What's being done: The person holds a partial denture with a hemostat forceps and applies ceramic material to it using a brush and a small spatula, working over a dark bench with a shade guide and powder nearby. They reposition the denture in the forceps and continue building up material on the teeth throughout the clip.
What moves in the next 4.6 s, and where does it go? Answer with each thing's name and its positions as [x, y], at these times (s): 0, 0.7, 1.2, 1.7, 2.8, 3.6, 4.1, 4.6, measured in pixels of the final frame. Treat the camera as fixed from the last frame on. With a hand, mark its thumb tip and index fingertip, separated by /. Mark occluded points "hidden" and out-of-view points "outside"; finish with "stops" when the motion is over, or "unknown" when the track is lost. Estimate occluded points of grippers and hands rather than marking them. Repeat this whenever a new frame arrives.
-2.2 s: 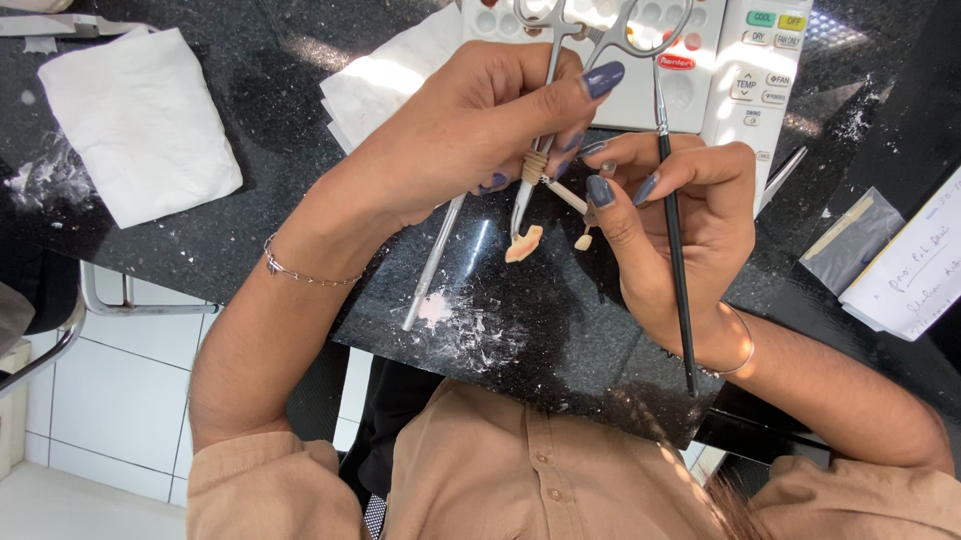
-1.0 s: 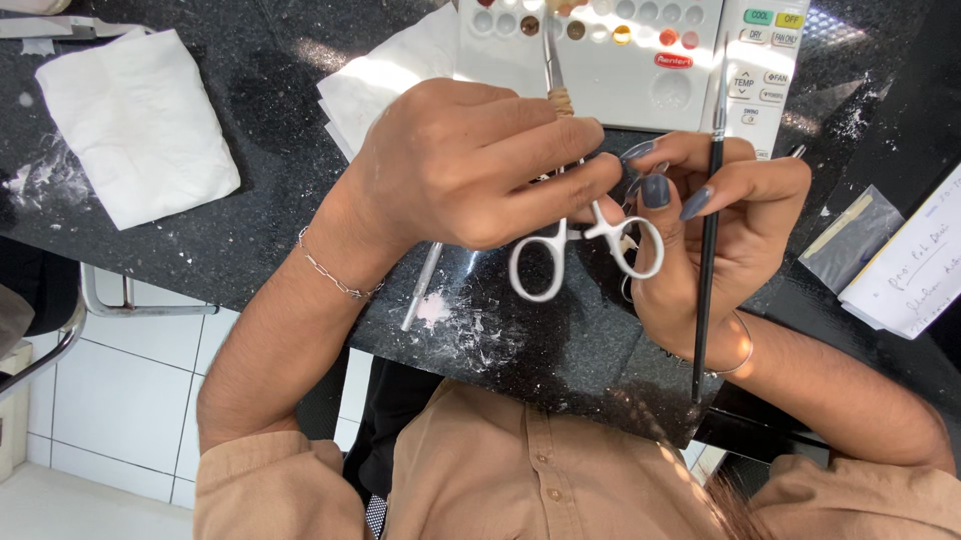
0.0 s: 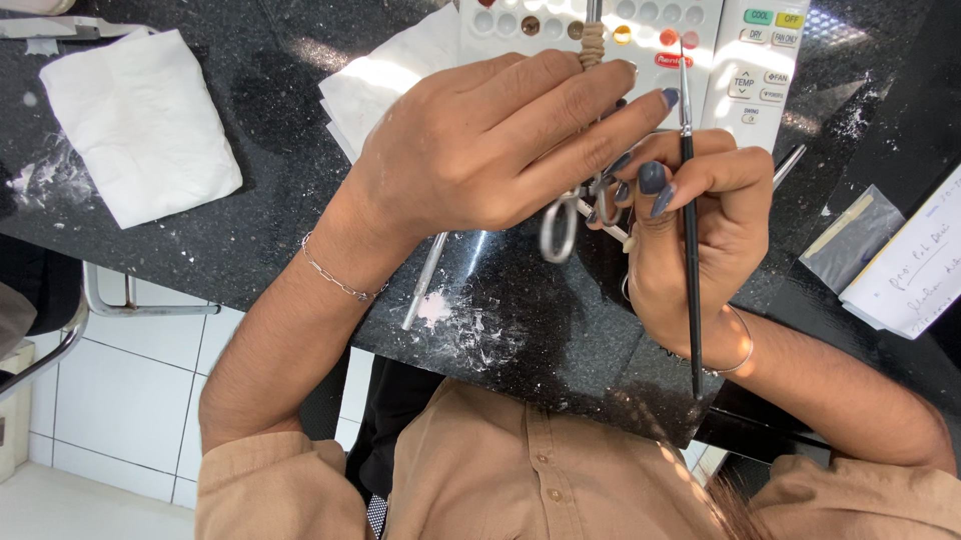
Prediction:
steel hemostat forceps with clamped partial denture: [589, 105] [537, 101] [442, 31] [460, 35] [549, 159] [563, 182] stops
fine brush with black handle: [691, 222] [735, 229] [702, 220] [689, 217] [733, 228] stops
tooth shade guide tab with metal stem: hidden hidden hidden [609, 199] [633, 204] [649, 195] [648, 192] [651, 187]
left hand: [571, 121]/[632, 94] [553, 110]/[554, 42] outside/[447, 10] outside/[467, 22] [604, 182]/[585, 208] [608, 222]/[592, 237] [604, 217]/[591, 228] [606, 203]/[572, 236]
right hand: [650, 177]/[673, 188] [699, 191]/[726, 205] [661, 171]/[692, 181] [630, 179]/[678, 171] [674, 188]/[734, 202] [685, 186]/[738, 204] stops

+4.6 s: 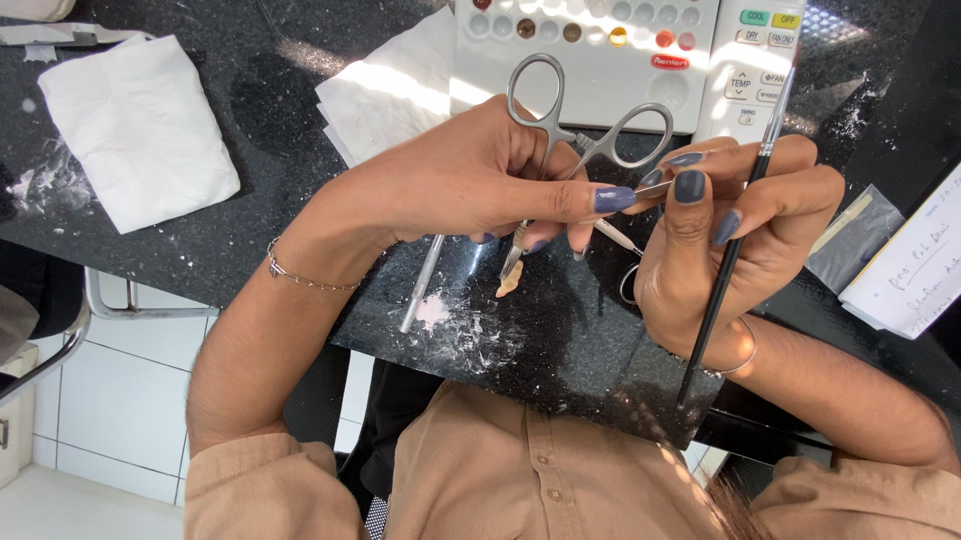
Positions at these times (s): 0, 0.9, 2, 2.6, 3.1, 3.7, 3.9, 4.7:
steel hemostat forceps with clamped partial denture: [554, 179] [545, 142] [542, 163] [531, 135] [531, 132] [528, 126] stops
tooth shade guide tab with metal stem: [649, 187] [651, 182] [644, 187] [633, 172] [636, 170] [633, 167] stops
left hand: [602, 205]/[569, 237] [590, 192]/[597, 173] [594, 199]/[570, 223] [587, 156]/[570, 192] [588, 166]/[578, 186] [587, 152]/[576, 180] [586, 150]/[576, 182] [587, 137]/[565, 180]
right hand: [687, 185]/[733, 206] [690, 182]/[734, 201] [688, 181]/[727, 204] [680, 170]/[717, 190] [676, 170]/[713, 190] stops

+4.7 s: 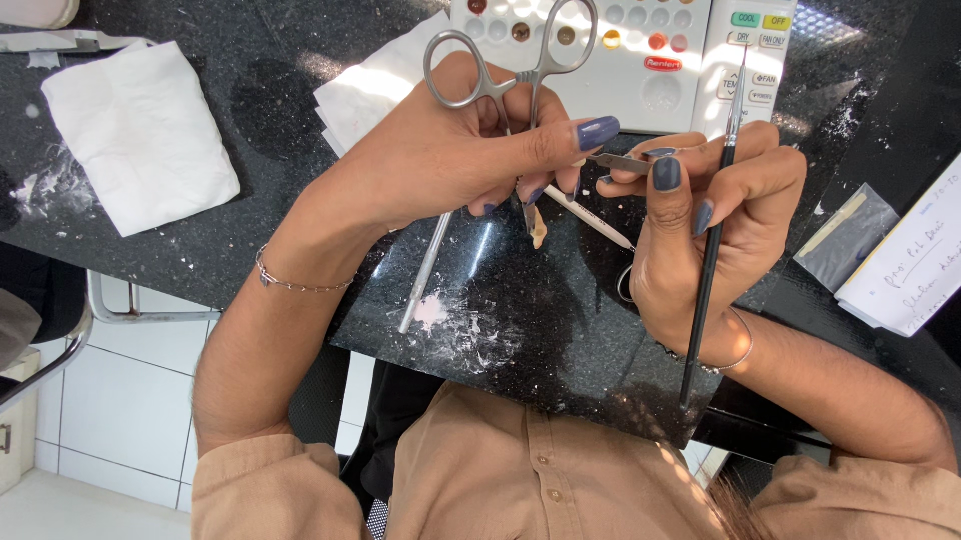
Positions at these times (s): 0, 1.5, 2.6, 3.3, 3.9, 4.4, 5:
steel hemostat forceps with clamped partial denture: [520, 121] [519, 122] [518, 123] [520, 122] [518, 127] [510, 117] [503, 108]
left hand: [583, 136]/[562, 180] [582, 141]/[559, 184] [581, 139]/[558, 187] [590, 137]/[562, 189] [590, 145]/[561, 190] [566, 83]/[558, 179] [560, 55]/[561, 165]

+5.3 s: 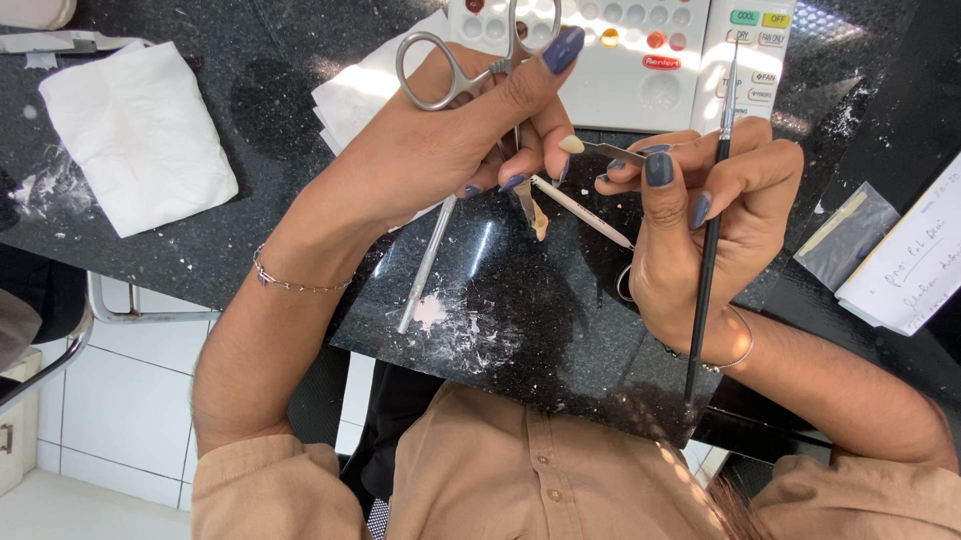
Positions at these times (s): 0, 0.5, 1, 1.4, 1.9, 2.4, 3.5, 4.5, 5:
steel hemostat forceps with clamped partial denture: [500, 105] [497, 106] [499, 109] [500, 123] [497, 121] [499, 123] [500, 123] [501, 126] [502, 130]
left hand: [564, 63]/[561, 162] [539, 49]/[540, 162] [553, 68]/[538, 162] [578, 140]/[547, 178] [575, 126]/[554, 173] [573, 128]/[563, 173] [577, 116]/[549, 182] [580, 122]/[537, 189] [583, 125]/[538, 194]

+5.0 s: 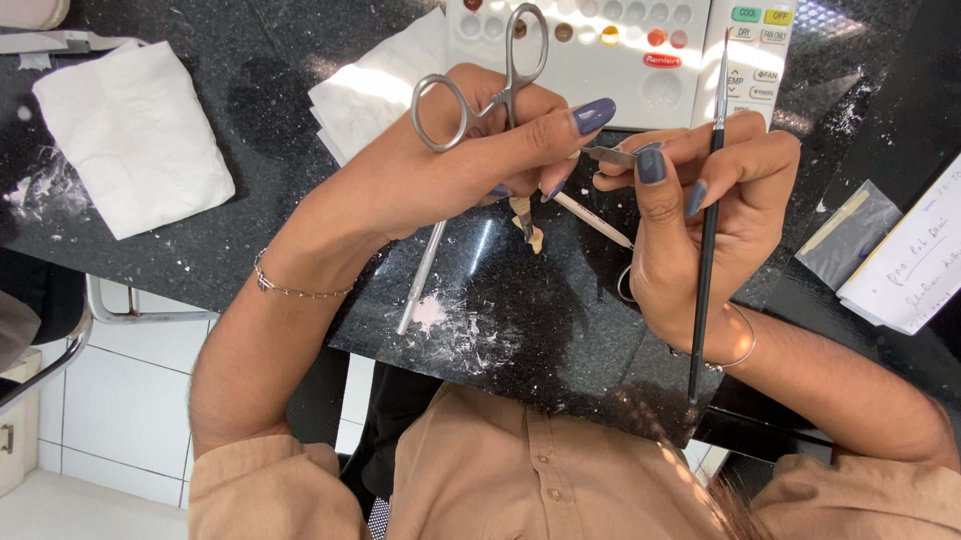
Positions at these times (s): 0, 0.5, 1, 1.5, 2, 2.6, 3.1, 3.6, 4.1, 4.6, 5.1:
steel hemostat forceps with clamped partial denture: [503, 132] [503, 134] [505, 134] [502, 137] [502, 137] [503, 138] [504, 136] [501, 113] [494, 106] [503, 107] [521, 121]
fine brush with black handle: [710, 210] [710, 210] [716, 210] [717, 214] [713, 212] [699, 216] [696, 212] [706, 218] [735, 220] [724, 221] [756, 224]
tooth shade guide tab with metal stem: [614, 156] [614, 158] [619, 159] [622, 161] [616, 166] [608, 169] [606, 166] [619, 171] [666, 148] [655, 152] [702, 148]
left hand: [584, 127]/[539, 196] [579, 127]/[540, 194] [580, 125]/[539, 196] [566, 107]/[540, 186] [580, 141]/[553, 191] [573, 121]/[541, 196] [575, 130]/[532, 192] [576, 127]/[567, 144] [523, 14]/[538, 134] [516, 32]/[523, 76] [378, 3]/[512, 131]
right hand: [651, 164]/[701, 175] [650, 164]/[700, 175] [658, 169]/[706, 176] [647, 167]/[710, 179] [637, 172]/[708, 179] [629, 183]/[687, 189] [621, 188]/[679, 188] [646, 184]/[693, 196] [688, 161]/[729, 196] [674, 159]/[716, 194] [720, 158]/[748, 202]

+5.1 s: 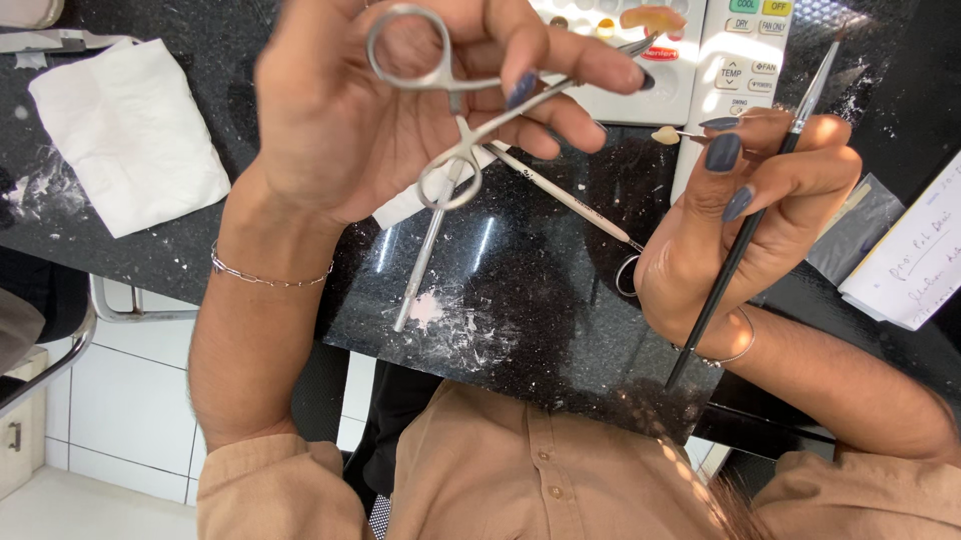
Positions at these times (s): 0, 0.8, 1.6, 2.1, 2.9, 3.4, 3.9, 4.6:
steel hemostat forceps with clamped partial denture: [510, 110] [522, 107] [508, 200] [506, 197] [484, 206] [504, 158] [503, 147] [501, 179]
fine brush with black handle: [755, 214] [749, 215] [739, 206] [720, 209] [753, 212] [736, 227] [694, 244] [698, 262]
tooth shade guide tab with metal stem: [700, 138] [692, 143] [667, 143] [636, 139] [702, 137] [643, 177] [598, 216] [601, 228]
left hand: outside/[503, 122] [550, 128]/[570, 115] [550, 259]/[542, 212] [494, 247]/[496, 251] [510, 211]/[530, 61] [511, 174]/[547, 136] [551, 127]/[558, 156] [590, 189]/[557, 204]
right hand: [718, 148]/[747, 193] [711, 158]/[740, 189] [678, 157]/[723, 177] [641, 160]/[704, 177] [689, 156]/[743, 182] [656, 190]/[722, 214] [592, 228]/[665, 246] [609, 215]/[663, 262]

